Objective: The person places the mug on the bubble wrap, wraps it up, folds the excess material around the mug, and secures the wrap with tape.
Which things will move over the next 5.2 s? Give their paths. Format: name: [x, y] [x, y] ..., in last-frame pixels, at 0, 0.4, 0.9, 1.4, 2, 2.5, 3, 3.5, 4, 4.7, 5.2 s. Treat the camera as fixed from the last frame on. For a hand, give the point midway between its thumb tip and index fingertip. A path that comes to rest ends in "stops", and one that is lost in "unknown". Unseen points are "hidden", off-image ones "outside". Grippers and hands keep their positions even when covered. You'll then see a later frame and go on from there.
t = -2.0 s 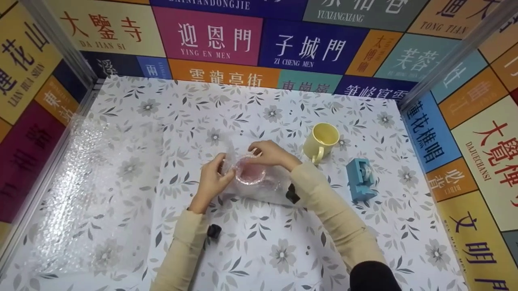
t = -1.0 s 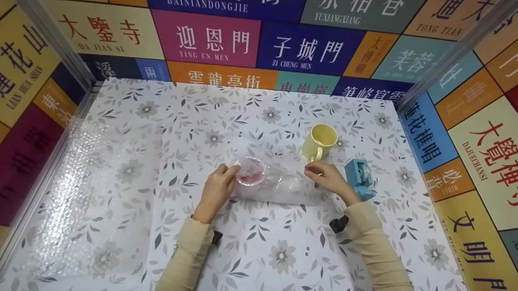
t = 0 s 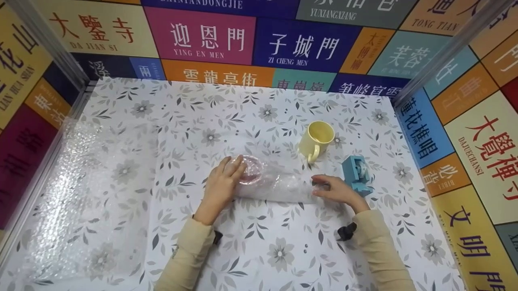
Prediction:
folded bubble wrap: [272, 182] [271, 182] [271, 182] [270, 180] [267, 178] [259, 178] [256, 182] [257, 180] [256, 181] [253, 180] [259, 179]
right hand: [318, 182] [314, 188] [319, 193] [321, 186] [309, 170] [281, 159] [264, 159] [264, 160] [262, 164] [262, 165] [291, 166]

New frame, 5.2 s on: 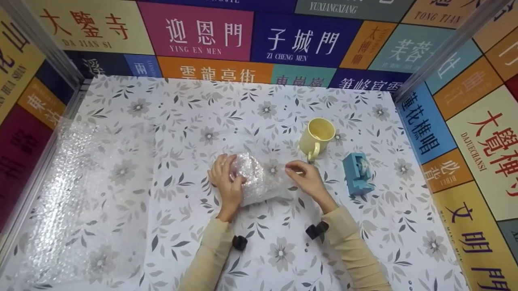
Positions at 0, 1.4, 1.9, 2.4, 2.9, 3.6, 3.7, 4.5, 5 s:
right hand: [291, 164] [374, 177] [378, 182] [378, 186] [375, 192] [375, 195] [376, 196] [379, 196] [383, 193]

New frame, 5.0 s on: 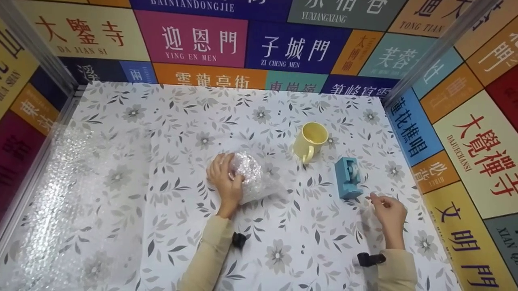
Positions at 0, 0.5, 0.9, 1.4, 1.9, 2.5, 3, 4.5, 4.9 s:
piece of clear tape: [369, 199] [352, 178] [331, 169] [312, 166] [278, 166] [248, 166] [246, 162] hidden hidden
right hand: [375, 194] [358, 175] [335, 168] [317, 163] [285, 165] [254, 163] [251, 160] [255, 166] [254, 167]

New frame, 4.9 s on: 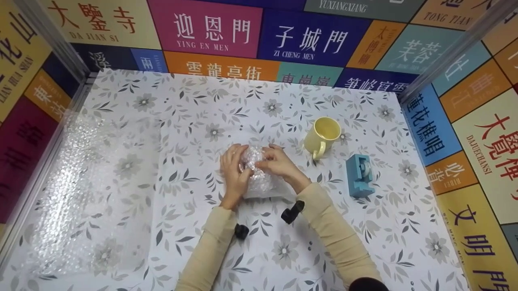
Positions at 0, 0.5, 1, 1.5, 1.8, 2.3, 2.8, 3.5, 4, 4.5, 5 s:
pink mug: [254, 165] [255, 164] [255, 165] [254, 165] [253, 166] [253, 166] [254, 167] [255, 167] [256, 168] [253, 146] [251, 120]
folded bubble wrap: [259, 175] [259, 174] [259, 174] [258, 174] [256, 173] [255, 173] [256, 173] [257, 174] [258, 174] [254, 151] [251, 125]
left hand: [253, 153] [253, 153] [253, 153] [252, 151] [233, 150] [235, 158] [236, 158] [237, 159] [241, 159] [245, 132] [244, 105]
right hand: [264, 161] [260, 157] [258, 154] [259, 155] [260, 155] [260, 154] [262, 157] [269, 148] [268, 154] [268, 133] [266, 111]

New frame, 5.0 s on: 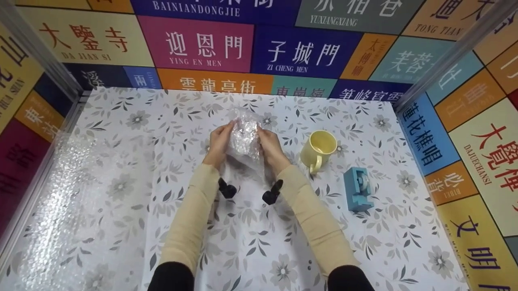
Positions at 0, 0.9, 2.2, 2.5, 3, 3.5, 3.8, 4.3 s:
pink mug: [245, 136] [244, 125] stops
folded bubble wrap: [245, 141] [244, 129] [246, 135] stops
left hand: [238, 121] [236, 111] [227, 177] [227, 191] [198, 192] [146, 190] [113, 196] [69, 207]
right hand: [261, 127] [263, 117] [279, 178] [278, 189] [254, 191] [206, 197] [186, 206] [166, 217]

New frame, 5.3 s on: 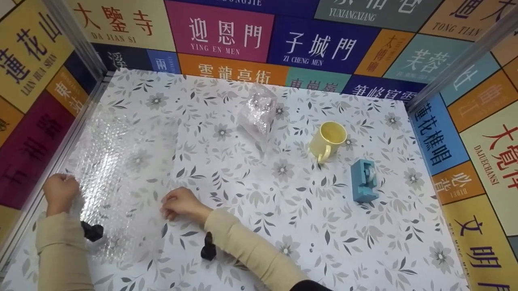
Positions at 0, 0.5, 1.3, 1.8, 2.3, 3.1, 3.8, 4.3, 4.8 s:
flat bubble wrap sheet: [118, 183] [142, 177] [193, 161] [221, 158] [233, 159] [248, 177] [266, 193] stops
right hand: [168, 203] [179, 208] [206, 212] [222, 211] [264, 183] [316, 148] [330, 173] [333, 194] [332, 197]

